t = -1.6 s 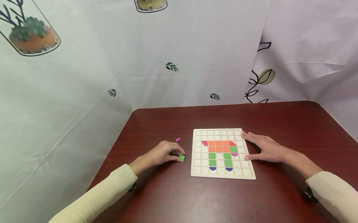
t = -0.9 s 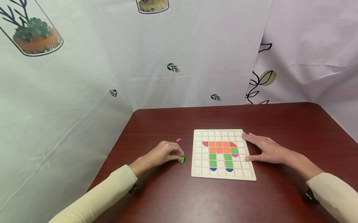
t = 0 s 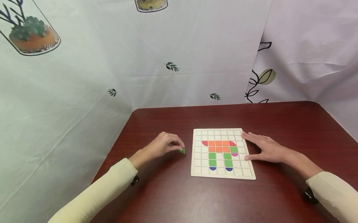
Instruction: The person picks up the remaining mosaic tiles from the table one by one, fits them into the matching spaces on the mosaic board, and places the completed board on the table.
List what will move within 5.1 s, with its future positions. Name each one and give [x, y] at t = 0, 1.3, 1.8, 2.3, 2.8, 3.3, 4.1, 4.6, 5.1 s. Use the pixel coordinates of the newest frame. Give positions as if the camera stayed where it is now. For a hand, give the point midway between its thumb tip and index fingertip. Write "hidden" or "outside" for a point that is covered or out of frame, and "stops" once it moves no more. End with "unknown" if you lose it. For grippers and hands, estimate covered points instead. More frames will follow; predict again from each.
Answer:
green square tile: [183, 151] [201, 135] [205, 135] [205, 137] stops
left hand: [180, 151] [199, 133] [203, 133] [204, 135] [204, 135] [205, 137] [206, 135] [205, 130] [204, 136]

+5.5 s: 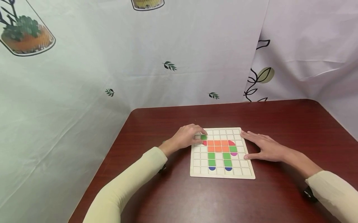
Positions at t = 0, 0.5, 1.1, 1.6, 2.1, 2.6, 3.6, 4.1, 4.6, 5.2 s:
pink semicircle tile: hidden hidden hidden hidden hidden [177, 138] [177, 140] [177, 140] [182, 136] [187, 130]
left hand: [203, 140] [202, 133] [193, 128] [183, 130] [176, 136] [175, 140] [175, 141] [176, 141] [179, 136] [185, 131]

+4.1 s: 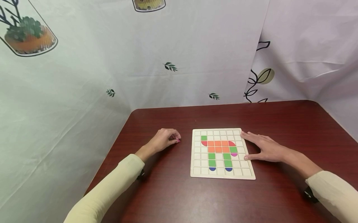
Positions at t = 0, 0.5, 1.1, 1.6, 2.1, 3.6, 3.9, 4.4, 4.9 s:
pink semicircle tile: [178, 140] [182, 136] [188, 131] [194, 128] [200, 128] [205, 134] stops
left hand: [176, 141] [180, 137] [186, 132] [192, 128] [198, 128] [204, 133] [204, 133] [203, 129] [197, 127]

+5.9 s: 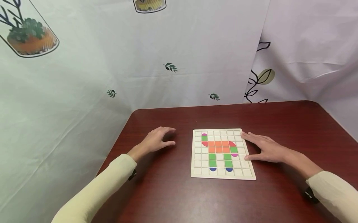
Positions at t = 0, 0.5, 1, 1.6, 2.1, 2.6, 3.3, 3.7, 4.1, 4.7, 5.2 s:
dark green semicircle tile: hidden [166, 143] [166, 143] [166, 143] [167, 143] [168, 144] [177, 138] [184, 135] [194, 133] [207, 134] [213, 137]
left hand: [172, 137] [166, 143] [165, 145] [164, 145] [164, 145] [165, 143] [175, 137] [183, 134] [192, 133] [207, 133] [213, 137]

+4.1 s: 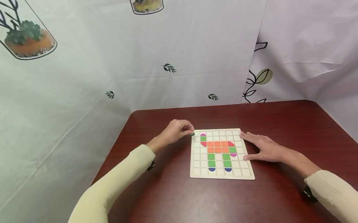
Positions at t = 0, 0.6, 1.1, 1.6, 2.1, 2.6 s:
dark green semicircle tile: [192, 134] [206, 134] [212, 137] [216, 139] [216, 139] hidden
left hand: [191, 133] [205, 134] [212, 137] [216, 137] [217, 138] unknown

